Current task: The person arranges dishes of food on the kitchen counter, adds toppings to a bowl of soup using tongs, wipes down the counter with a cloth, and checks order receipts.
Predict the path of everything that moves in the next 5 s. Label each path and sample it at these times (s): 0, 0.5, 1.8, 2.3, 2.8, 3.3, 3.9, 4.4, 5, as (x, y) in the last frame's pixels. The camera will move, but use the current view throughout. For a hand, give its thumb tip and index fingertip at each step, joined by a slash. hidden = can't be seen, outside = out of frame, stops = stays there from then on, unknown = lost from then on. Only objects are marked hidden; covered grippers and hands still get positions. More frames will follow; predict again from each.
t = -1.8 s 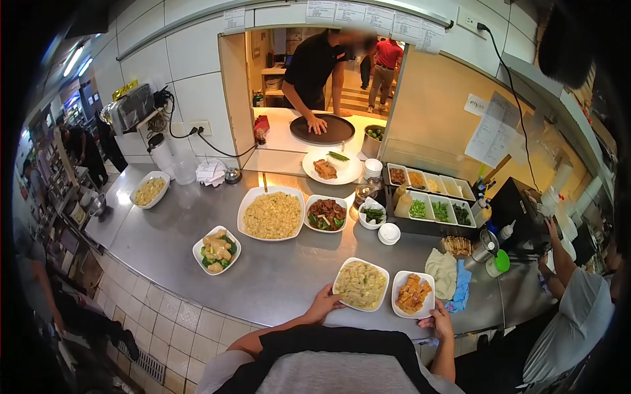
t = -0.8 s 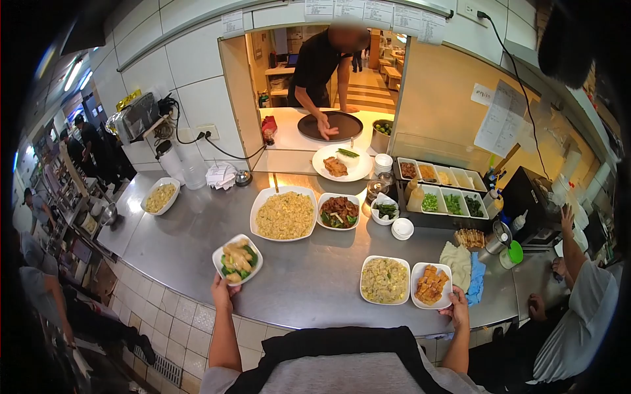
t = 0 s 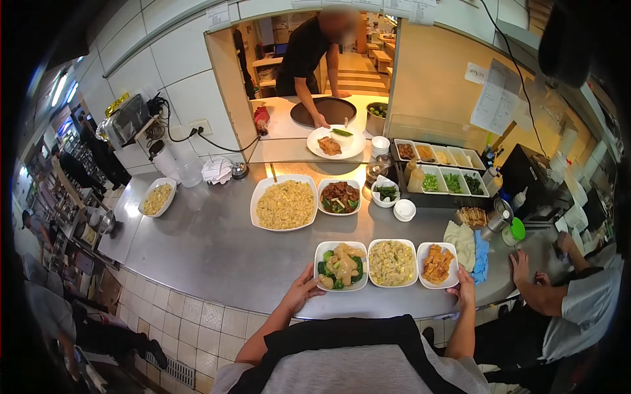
wooden clothespin with dark markings: hidden hidden hidden hidden (419, 330) (416, 344) (356, 236) stops
left hand: (316, 279)/(315, 264) (211, 309)/(195, 308) (370, 345)/(359, 343) (369, 345)/(358, 342) (369, 345)/(357, 342) (366, 342)/(358, 325) (297, 365)/(294, 364) (273, 297)/(278, 299) (271, 263)/(274, 262)
right hand: (460, 271)/(456, 265) (457, 303)/(466, 293) (466, 326)/(449, 319) (453, 325)/(430, 316) (428, 334)/(422, 331) (422, 347)/(421, 345) (361, 231)/(362, 229) (359, 209)/(364, 210) (342, 127)/(345, 128)

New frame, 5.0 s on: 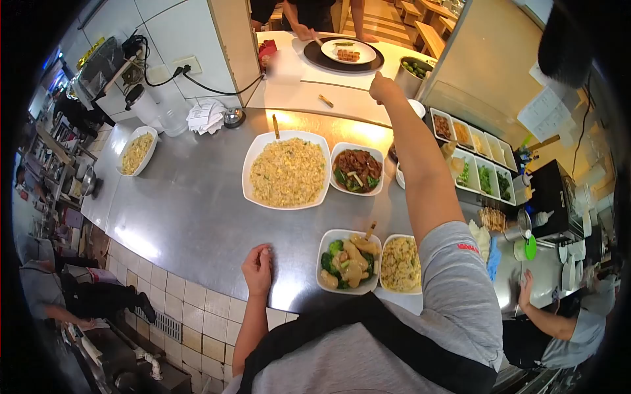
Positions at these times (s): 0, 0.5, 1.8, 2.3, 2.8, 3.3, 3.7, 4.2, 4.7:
round white plate with cutlet, rice and greens: (348, 51) (348, 51) (348, 51) (348, 51) (348, 51) (348, 51) (336, 73) (379, 137) (472, 224)
blue cloth: (493, 256) (493, 256) (493, 256) (493, 256) (493, 256) (492, 260) (491, 250) (488, 258) (499, 281)
pale yellow-green cloth: (480, 239) (480, 239) (480, 239) (480, 239) (480, 239) (480, 239) (496, 275) (475, 268) (475, 268)
left hand: (266, 250)/(268, 248) (265, 249)/(268, 246) (269, 250)/(271, 248) (268, 249)/(272, 247) (293, 182)/(303, 184) (338, 65)/(333, 76) (332, 82)/(336, 78) (386, 163)/(389, 156) (475, 247)/(477, 245)
right hand: (375, 82)/(377, 83) (379, 85)/(380, 88) (481, 262)/(482, 261) (482, 264)/(483, 262) (477, 271)/(479, 264) (489, 268)/(493, 265) (524, 267)/(517, 256) (489, 284)/(490, 285) (514, 279)/(515, 276)

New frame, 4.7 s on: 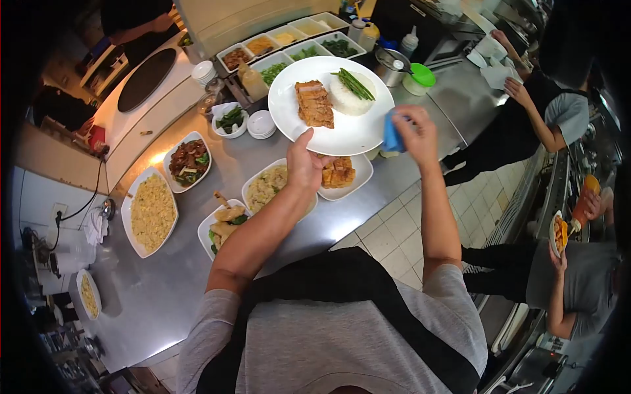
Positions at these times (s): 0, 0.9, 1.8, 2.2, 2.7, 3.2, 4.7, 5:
round white plate with cutlet, rice and greens: (331, 104) (154, 108) (155, 103) (160, 98) stops
blue cloth: (393, 132) (391, 135) (385, 132) (389, 131) (389, 131) (387, 144) stops
small wooden clothespin: (146, 132) (146, 132) (146, 132) (142, 134) (147, 127) (252, 174) hidden hidden
large white dish of fried rice: (150, 212) (150, 212) (150, 212) (150, 212) (150, 212) (150, 212) (128, 209) (124, 186)
white bowl of stir-fried beef and greens: (187, 162) (187, 162) (187, 162) (187, 162) (187, 162) (187, 162) (170, 163) (164, 146)
left hand: (310, 129)/(319, 124) (153, 137)/(163, 125) (156, 113)/(163, 110) (154, 130)/(152, 131) (146, 134)/(146, 135) (260, 178)/(258, 176) (142, 231)/(139, 226) (132, 211)/(134, 207)
right hand: (396, 118)/(396, 114) (381, 145)/(383, 131) (376, 142)/(380, 129) (379, 143)/(385, 130) (378, 145)/(381, 128) (268, 186)/(259, 170) (198, 153)/(192, 146) (189, 138)/(191, 129)

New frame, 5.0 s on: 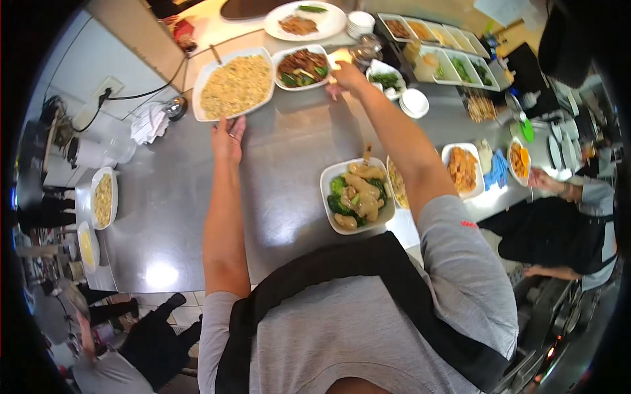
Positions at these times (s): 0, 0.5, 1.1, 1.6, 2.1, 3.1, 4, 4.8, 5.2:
square white bowl of pale yellow egg dish: (396, 183) (396, 183) (336, 156) (269, 161) stops
square white dish of sliced fried cutlet: (462, 170) (462, 170) (462, 170) (462, 170) (447, 165) (341, 147) stops
square white bowl of broccoli with sauced pieces: (357, 195) (358, 197) (272, 183) (213, 178) stops
wooden clothespin with dark markings: (367, 154) (368, 154) (281, 144) (213, 141) stops
white dish of fried chicken with orange slices: (519, 161) (519, 161) (519, 161) (519, 161) (519, 161) (520, 152) (508, 145) (518, 140) (449, 157)
left hand: (224, 118)/(224, 115) (338, 230)/(329, 203) (248, 210)/(241, 194) (196, 209)/(191, 202) (242, 221)/(240, 213) (261, 215)/(255, 205) (262, 214)/(259, 205) stops
right hand: (330, 73)/(332, 67) (451, 202)/(445, 204) (369, 181)/(364, 171) (424, 154)/(422, 141) (467, 180)/(467, 161) (523, 158)/(519, 156) (511, 157)/(505, 157) (521, 158)/(516, 154) (457, 168)/(452, 160)

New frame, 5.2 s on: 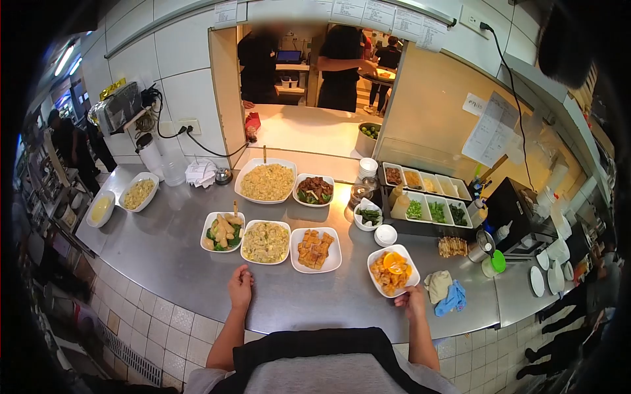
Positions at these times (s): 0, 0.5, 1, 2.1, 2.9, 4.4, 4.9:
white dish of fried chicken with orange slices: (393, 271) (393, 266) (393, 266) (384, 266) (373, 273) (363, 264) (363, 264)
left hand: (247, 273)/(247, 267) (249, 273)/(248, 267) (250, 273)/(249, 267) (301, 271)/(301, 264) (269, 274)/(271, 270) (189, 261)/(178, 255) (189, 260)/(179, 254)
right hand: (408, 287)/(405, 282) (403, 283)/(403, 279) (402, 283)/(403, 278) (391, 284)/(393, 280) (384, 293)/(385, 286) (360, 71)/(360, 58) (344, 29)/(343, 18)

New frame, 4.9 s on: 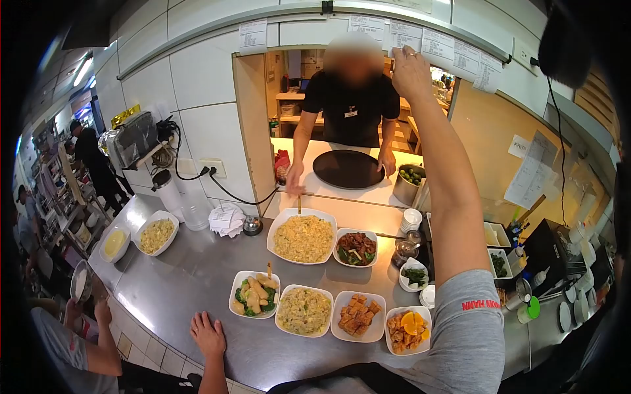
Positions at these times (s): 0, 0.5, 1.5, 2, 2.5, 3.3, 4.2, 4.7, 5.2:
square white bowl of pale yellow egg dish: (304, 310) (304, 310) (304, 310) (304, 310) (304, 310) (320, 231) (327, 217) stops
square white dish of sliced fried cutlet: (358, 316) (358, 316) (358, 316) (358, 316) (358, 316) (358, 316) (359, 314) (306, 269) (278, 240)
square white bowl of broccoli with sauced pieces: (254, 295) (254, 295) (254, 295) (254, 295) (254, 295) (280, 227) (290, 210) stops
wooden clothespin with dark markings: (269, 271) (269, 271) (269, 271) (269, 271) (269, 271) (293, 208) (304, 194) stops
white dish of fried chicken with orange slices: (408, 330) (408, 330) (408, 330) (408, 330) (408, 330) (408, 330) (409, 330) (357, 291) (322, 250)
right hand: (401, 65)/(398, 50) (400, 69)/(396, 46) (398, 56)/(397, 41) (356, 336)/(344, 323) (327, 345)/(329, 337) (329, 244)/(329, 241) (434, 340)/(426, 342) (377, 305)/(372, 300) (337, 260)/(335, 258)

